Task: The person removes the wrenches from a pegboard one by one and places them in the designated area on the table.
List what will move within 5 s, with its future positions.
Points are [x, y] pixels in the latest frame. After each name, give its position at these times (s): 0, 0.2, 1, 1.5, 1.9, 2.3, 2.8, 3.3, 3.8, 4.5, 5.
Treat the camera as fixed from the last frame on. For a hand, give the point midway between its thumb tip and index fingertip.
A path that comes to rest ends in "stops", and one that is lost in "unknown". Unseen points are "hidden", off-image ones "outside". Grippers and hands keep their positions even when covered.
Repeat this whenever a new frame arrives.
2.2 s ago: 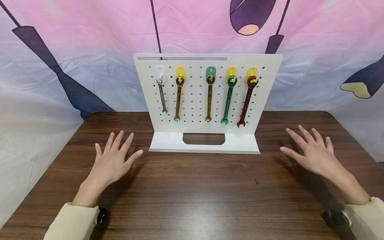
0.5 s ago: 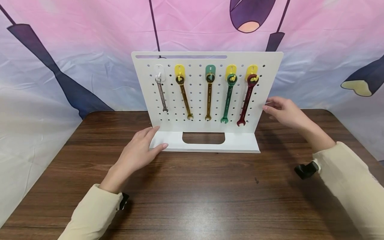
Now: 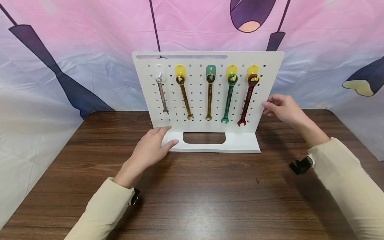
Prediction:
red combination wrench: [247, 101] [247, 101] [247, 101] [247, 101] [247, 101] [247, 101] [247, 101] [248, 101] [249, 105] [251, 110] [255, 112]
left hand: [169, 133] [176, 131] [198, 125] [212, 121] [220, 117] [232, 110] [240, 102] [244, 102] [244, 105] [247, 107] [252, 108]

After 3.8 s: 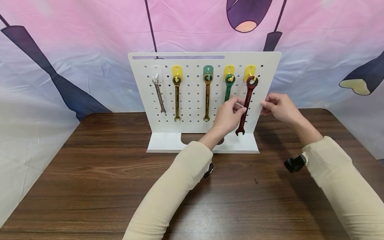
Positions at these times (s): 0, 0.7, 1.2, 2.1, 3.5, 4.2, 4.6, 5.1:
red combination wrench: [247, 105] [249, 110] [253, 113] [257, 111] [205, 151] [199, 170] [198, 176] [198, 183]
left hand: [242, 106] [245, 107] [249, 108] [254, 105] [200, 145] [192, 163] [193, 169] [193, 176]

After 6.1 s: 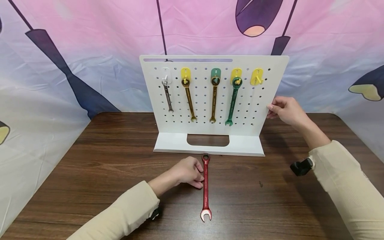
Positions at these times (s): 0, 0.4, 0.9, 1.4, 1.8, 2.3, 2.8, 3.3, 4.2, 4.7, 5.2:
left hand: [199, 177] [196, 165] [197, 153] [199, 146] [203, 140] [205, 132] [213, 127] [219, 119] [227, 108] [229, 108] [231, 111]

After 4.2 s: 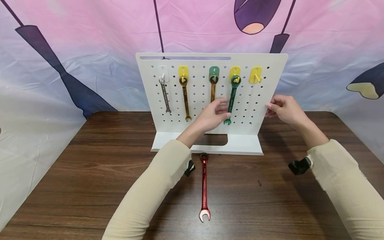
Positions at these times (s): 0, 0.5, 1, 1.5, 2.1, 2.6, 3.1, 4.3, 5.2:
green combination wrench: [232, 101] [232, 102] [234, 107] [234, 109] [236, 111] [238, 113] [238, 112] [229, 122] [211, 139]
left hand: [225, 107] [227, 107] [230, 110] [230, 112] [232, 113] [234, 113] [235, 112] [227, 123] [207, 139]

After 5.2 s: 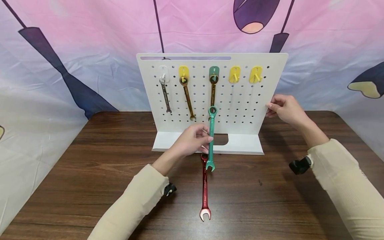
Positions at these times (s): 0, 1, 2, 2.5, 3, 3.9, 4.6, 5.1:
green combination wrench: [211, 139] [193, 156] [185, 170] [185, 175] [185, 181] stops
left hand: [207, 138] [189, 154] [180, 167] [180, 173] [180, 178] [179, 181] [177, 177] [176, 172]

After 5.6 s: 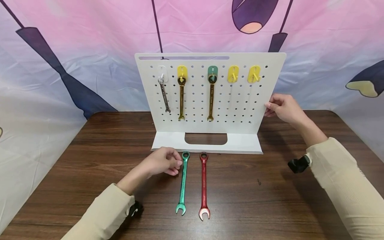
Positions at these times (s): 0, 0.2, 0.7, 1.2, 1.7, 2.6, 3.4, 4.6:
left hand: [176, 164] [176, 161] [177, 152] [183, 144] [188, 134] [201, 114] [207, 99] [209, 101]

